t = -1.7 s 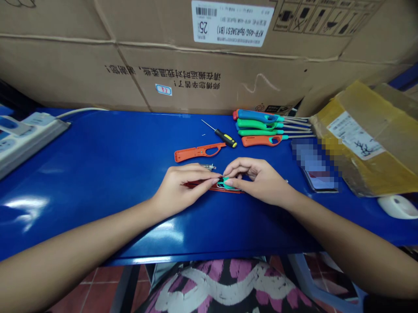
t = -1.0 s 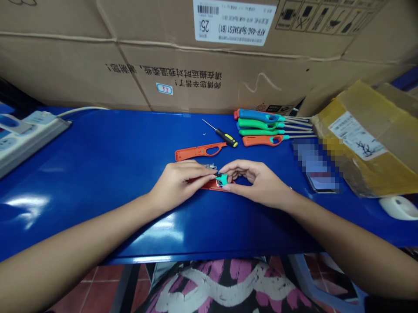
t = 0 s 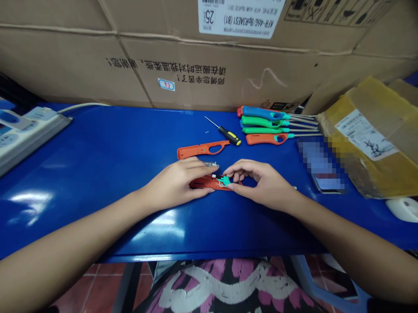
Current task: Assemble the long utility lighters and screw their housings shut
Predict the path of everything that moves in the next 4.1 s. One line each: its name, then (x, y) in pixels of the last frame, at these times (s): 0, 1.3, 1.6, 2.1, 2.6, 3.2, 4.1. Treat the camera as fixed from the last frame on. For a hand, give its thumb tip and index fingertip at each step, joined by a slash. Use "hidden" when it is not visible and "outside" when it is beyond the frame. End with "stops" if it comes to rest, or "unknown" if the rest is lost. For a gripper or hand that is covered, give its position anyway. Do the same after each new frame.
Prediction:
orange lighter housing half with metal nozzle: (214, 184) (217, 183) (217, 184) (219, 184) (220, 183) stops
left hand: (211, 189)/(220, 169) (215, 192)/(221, 179) stops
right hand: (229, 185)/(224, 176) (232, 183)/(224, 177) (231, 182)/(225, 177) (231, 183)/(225, 176) (237, 182)/(237, 183) (238, 184)/(239, 186) (245, 174)/(251, 177)

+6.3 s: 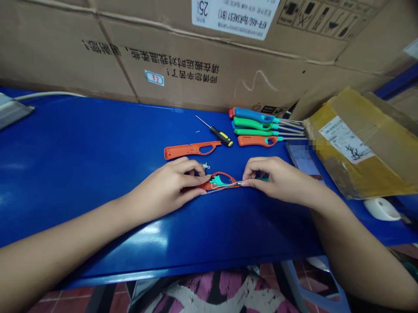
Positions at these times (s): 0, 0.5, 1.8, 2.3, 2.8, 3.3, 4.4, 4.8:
left hand: (205, 189)/(212, 182) (204, 189)/(211, 181) (206, 190)/(213, 182) (207, 193)/(213, 184) (216, 206)/(218, 181) (210, 191)/(214, 190) (210, 191)/(213, 190) (212, 195)/(216, 193)
right hand: (244, 181)/(246, 185) (245, 181)/(248, 185) (236, 183)/(240, 180) (230, 189)/(232, 186) (230, 188)/(231, 186) (230, 187)/(232, 188) (223, 189)/(227, 189) (229, 187)/(226, 190)

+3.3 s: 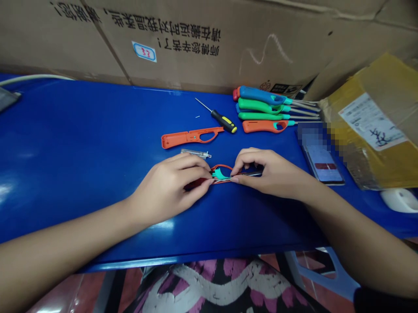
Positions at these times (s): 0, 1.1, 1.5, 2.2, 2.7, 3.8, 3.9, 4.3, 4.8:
right hand: (233, 178)/(235, 179) (225, 180)/(229, 179) (231, 178)/(229, 181) (235, 181)/(236, 181) (236, 182)/(235, 184) (235, 182)/(232, 189) stops

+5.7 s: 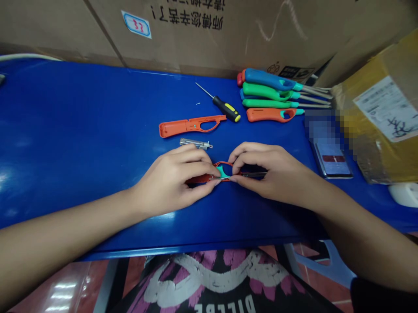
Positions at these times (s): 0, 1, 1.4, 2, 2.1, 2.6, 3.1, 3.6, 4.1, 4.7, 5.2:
orange lighter housing half with metal nozzle: (219, 177) (218, 179) (218, 179) (218, 179) (218, 179) (218, 178) (216, 178) (206, 177) (202, 176) (208, 172) (211, 173)
teal lighter trigger: (222, 171) (221, 172) (221, 173) (221, 172) (221, 172) (220, 172) (220, 173) (215, 173) (221, 178) (220, 172) (232, 172)
clear lighter fuel tank: (196, 143) (196, 143) (196, 143) (196, 143) (196, 143) (196, 143) (196, 143) (196, 143) (196, 143) (191, 145) (191, 163)
left hand: (217, 181)/(220, 178) (216, 180)/(219, 179) (216, 178)/(219, 179) (216, 177)/(219, 180) (215, 177)/(219, 180) (215, 177)/(218, 180) (210, 179)/(217, 181) (198, 182)/(213, 171) (189, 150)/(195, 136) (194, 149)/(199, 146) (193, 171)/(202, 166)
right hand: (236, 177)/(235, 179) (235, 177)/(234, 183) (235, 178)/(234, 184) (230, 179)/(228, 180) (230, 178)/(227, 180) (231, 176)/(231, 181) (238, 175)/(236, 179) (222, 182)/(217, 181) (213, 183)/(212, 185) (220, 176)/(218, 181) (225, 176)/(222, 179)

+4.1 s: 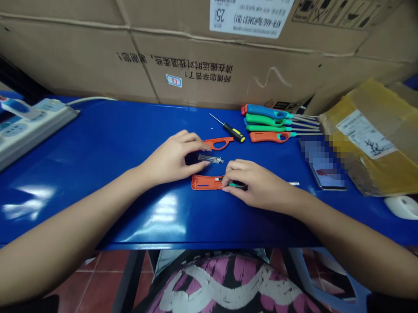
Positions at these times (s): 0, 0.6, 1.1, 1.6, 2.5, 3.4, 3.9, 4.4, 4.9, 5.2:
orange lighter housing half with metal nozzle: (217, 183) (222, 179) (224, 180) stops
teal lighter trigger: (232, 184) (231, 179) (240, 179) (236, 176) (239, 177) (241, 178) (240, 178) (240, 178) hidden hidden
clear lighter fuel tank: (209, 158) (208, 158) (210, 171) (213, 173) (217, 173) (213, 178) stops
left hand: (207, 162)/(211, 152) (211, 161)/(214, 159) (211, 177)/(218, 174) (215, 179)/(224, 176) (218, 176)/(228, 170) (217, 182)/(222, 178) (217, 180)/(224, 178) stops
right hand: (226, 188)/(225, 189) (231, 182)/(229, 186) (235, 183)/(233, 185) (231, 180)/(224, 173) (229, 177)/(229, 179) (232, 182)/(232, 184) (232, 180)/(230, 182) stops

